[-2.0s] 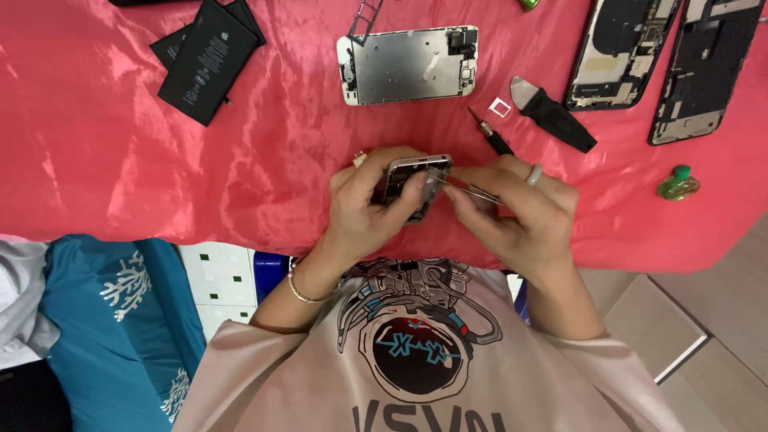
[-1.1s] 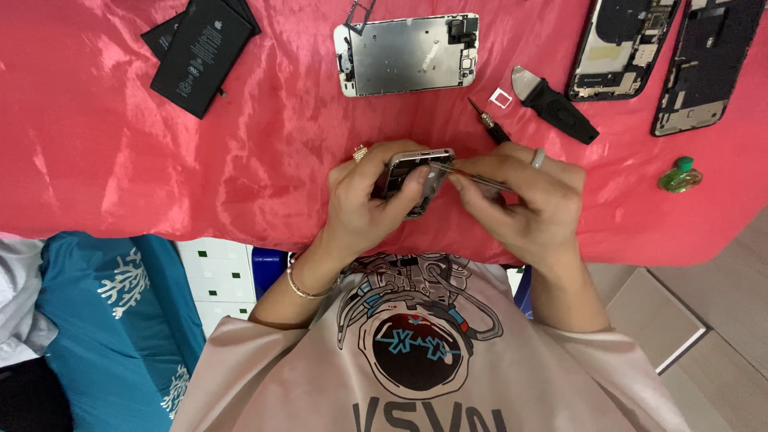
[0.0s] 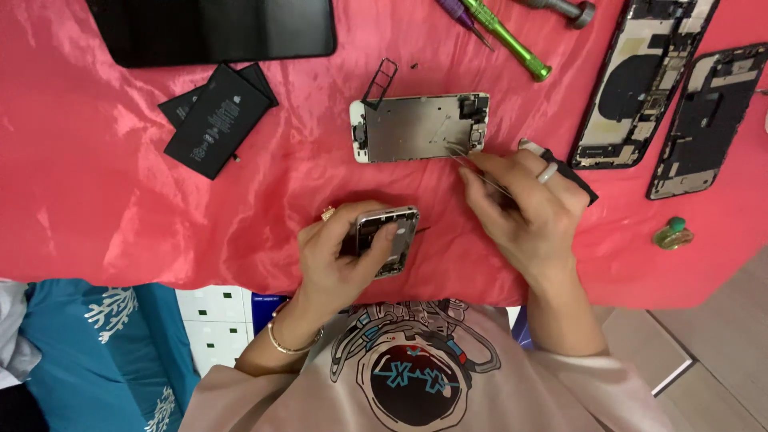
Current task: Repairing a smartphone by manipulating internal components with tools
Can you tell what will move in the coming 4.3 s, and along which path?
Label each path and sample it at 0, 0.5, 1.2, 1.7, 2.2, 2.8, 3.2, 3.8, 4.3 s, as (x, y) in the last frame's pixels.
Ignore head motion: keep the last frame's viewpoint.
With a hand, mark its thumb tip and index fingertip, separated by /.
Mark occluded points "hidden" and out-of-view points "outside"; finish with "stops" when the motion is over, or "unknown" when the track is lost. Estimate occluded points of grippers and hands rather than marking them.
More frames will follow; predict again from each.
opened silver phone body: (386, 240) (387, 231) (386, 229) (386, 229) (381, 235) (374, 230) (374, 229) (377, 240) (411, 302)
metal tweezers: (484, 175) (490, 164) (475, 153) (471, 156) (458, 151) (405, 120) (401, 116) (414, 194) (458, 284)
left hand: (390, 224)/(386, 213) (391, 217)/(387, 206) (389, 217)/(384, 205) (386, 217)/(382, 204) (386, 224)/(378, 210) (379, 222)/(373, 212) (381, 221)/(370, 211) (382, 225)/(375, 209) (416, 272)/(406, 242)
right hand: (465, 165)/(470, 166) (470, 158)/(476, 152) (463, 146)/(467, 150) (461, 147)/(462, 152) (444, 150)/(455, 133) (402, 118)/(409, 106) (397, 117)/(404, 104) (430, 190)/(429, 192) (469, 279)/(469, 289)

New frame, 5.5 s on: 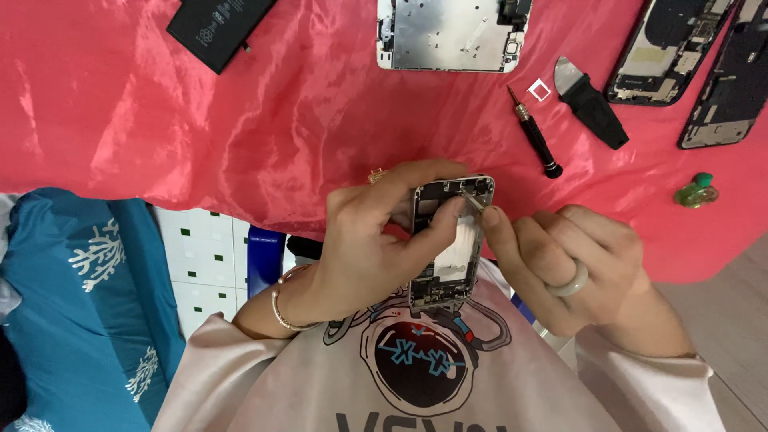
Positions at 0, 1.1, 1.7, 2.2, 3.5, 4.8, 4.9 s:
metal tweezers: (481, 209) (490, 204) (490, 214) (487, 213) (493, 224) (508, 227) (514, 228)
left hand: (459, 200)/(459, 173) (461, 203)/(462, 179) (461, 206)/(459, 183) (464, 207)/(462, 185) (465, 216)/(465, 196) stops
right hand: (497, 215)/(492, 212) (486, 210)/(504, 195) (491, 226)/(504, 207) (495, 218)/(504, 209) (491, 232)/(507, 215) (496, 230)/(506, 212) (501, 228)/(507, 216)

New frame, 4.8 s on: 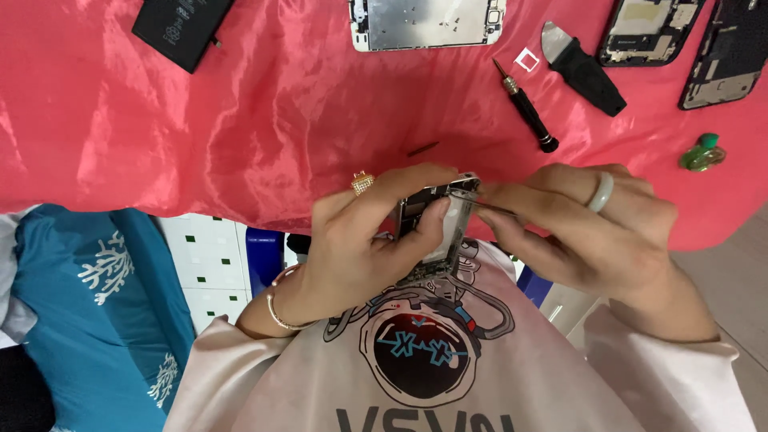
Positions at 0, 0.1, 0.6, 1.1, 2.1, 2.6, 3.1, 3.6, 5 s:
opened silver phone body: (433, 230) (434, 228) (438, 215) (443, 217) (425, 193) (415, 191) (375, 182) (366, 164) (356, 152)
metal tweezers: (492, 208) (498, 208) (504, 210) (511, 204) (507, 152) (499, 164) (513, 25) (506, 19) (429, 0)
left hand: (444, 198)/(445, 175) (445, 199)/(448, 174) (448, 200)/(459, 178) (453, 203)/(458, 181) (440, 180)/(447, 146) (426, 177)/(433, 152) (379, 151)/(384, 129) (368, 134)/(373, 110) (362, 124)/(365, 99)
right hand: (480, 212)/(488, 193) (484, 210)/(489, 196) (480, 206)/(484, 188) (491, 208)/(489, 193) (474, 161)/(487, 158) (467, 174)/(478, 164) (491, 15)/(496, 17) (482, 20)/(492, 10) (414, 9)/outside

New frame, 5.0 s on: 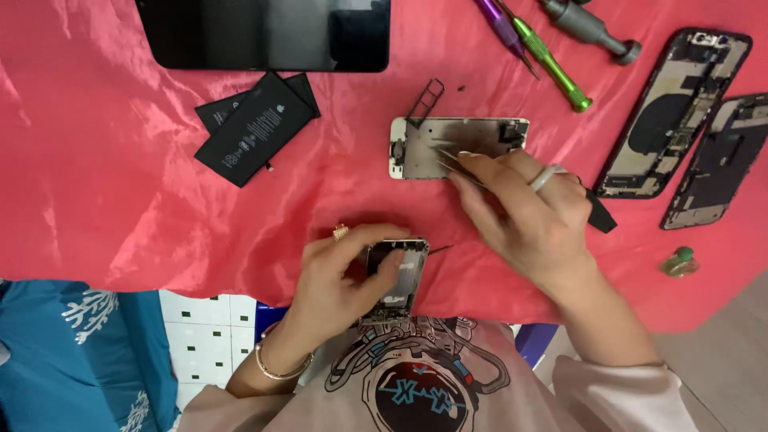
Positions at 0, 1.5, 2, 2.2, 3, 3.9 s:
opened silver phone body: (394, 281) (441, 333) (500, 396) (502, 402) (499, 399) (494, 385)
metal tweezers: (469, 172) (521, 309) (547, 361) (550, 367) (550, 376) (521, 365)
left hand: (399, 253)/(405, 236) (448, 308)/(451, 293) (506, 377)/(515, 362) (508, 381)/(521, 370) (502, 379)/(512, 367) (501, 371)/(509, 355)
right hand: (455, 175)/(471, 157) (498, 311)/(502, 300) (524, 361)/(531, 345) (524, 368)/(533, 354) (521, 372)/(536, 360) (514, 368)/(527, 362)

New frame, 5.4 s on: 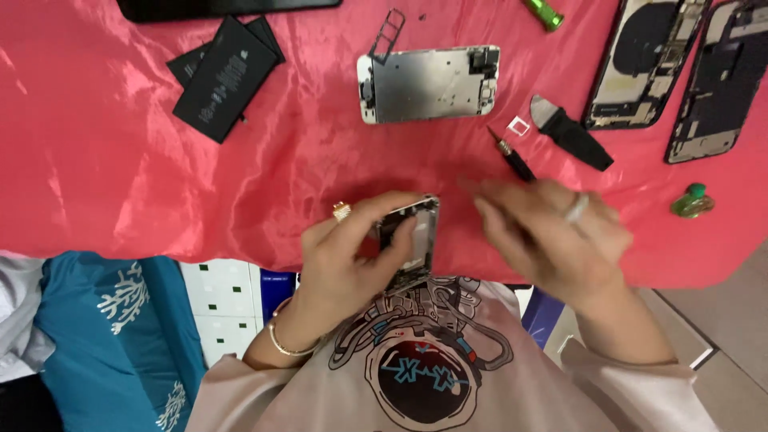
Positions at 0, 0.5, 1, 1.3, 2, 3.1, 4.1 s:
opened silver phone body: (407, 244) (383, 203) (374, 191) (367, 187) (361, 180) stops
metal tweezers: (490, 202) (489, 105) (496, 113) (455, 123) (427, 129) (418, 123) (412, 119)
left hand: (411, 221)/(412, 196) (382, 180)/(382, 156) (375, 167)/(372, 148) (371, 167)/(370, 148) (368, 163)/(366, 146) stops
right hand: (483, 201)/(489, 187) (482, 99)/(492, 92) (485, 116)/(499, 103) (453, 121)/(460, 110) (419, 129)/(429, 118) (409, 127)/(418, 112) (406, 117)/(412, 107)

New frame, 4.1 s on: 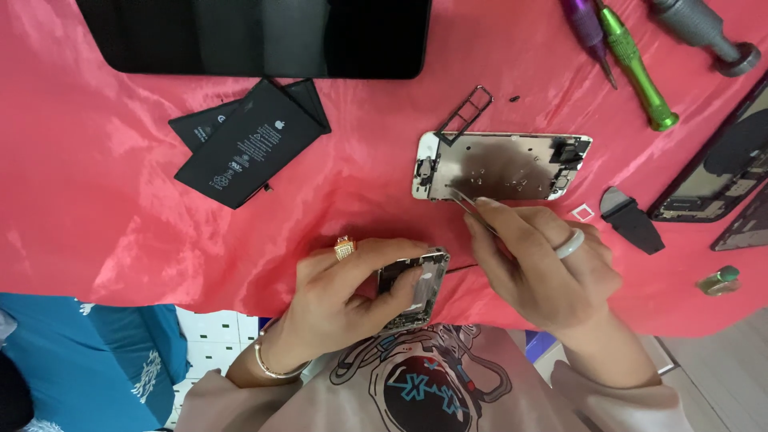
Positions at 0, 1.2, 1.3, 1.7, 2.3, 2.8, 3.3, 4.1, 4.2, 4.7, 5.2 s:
opened silver phone body: (410, 290) (461, 383) (474, 400) outside outside outside outside outside outside outside (466, 377)
metal tweezers: (480, 218) (548, 389) (554, 397) (555, 427) outside outside outside (536, 414) (534, 410) (526, 405) (587, 397)
left hand: (417, 267)/(421, 251) (463, 355)/(473, 347) (476, 369)/(483, 362) (501, 424)/(516, 418) outside outside/(521, 429) (506, 431)/(517, 423) (496, 423)/(503, 413) (498, 422)/(505, 412) (496, 421)/(507, 415) (466, 343)/(468, 332)
right hand: (472, 212)/(482, 205) (512, 378)/(524, 374) (517, 385)/(533, 384) (521, 415)/(540, 416) (527, 430)/(547, 429) (534, 423)/(550, 427) (527, 427)/(537, 422) (523, 400)/(530, 400) (523, 402)/(528, 393) (518, 394)/(532, 390) (570, 375)/(590, 380)

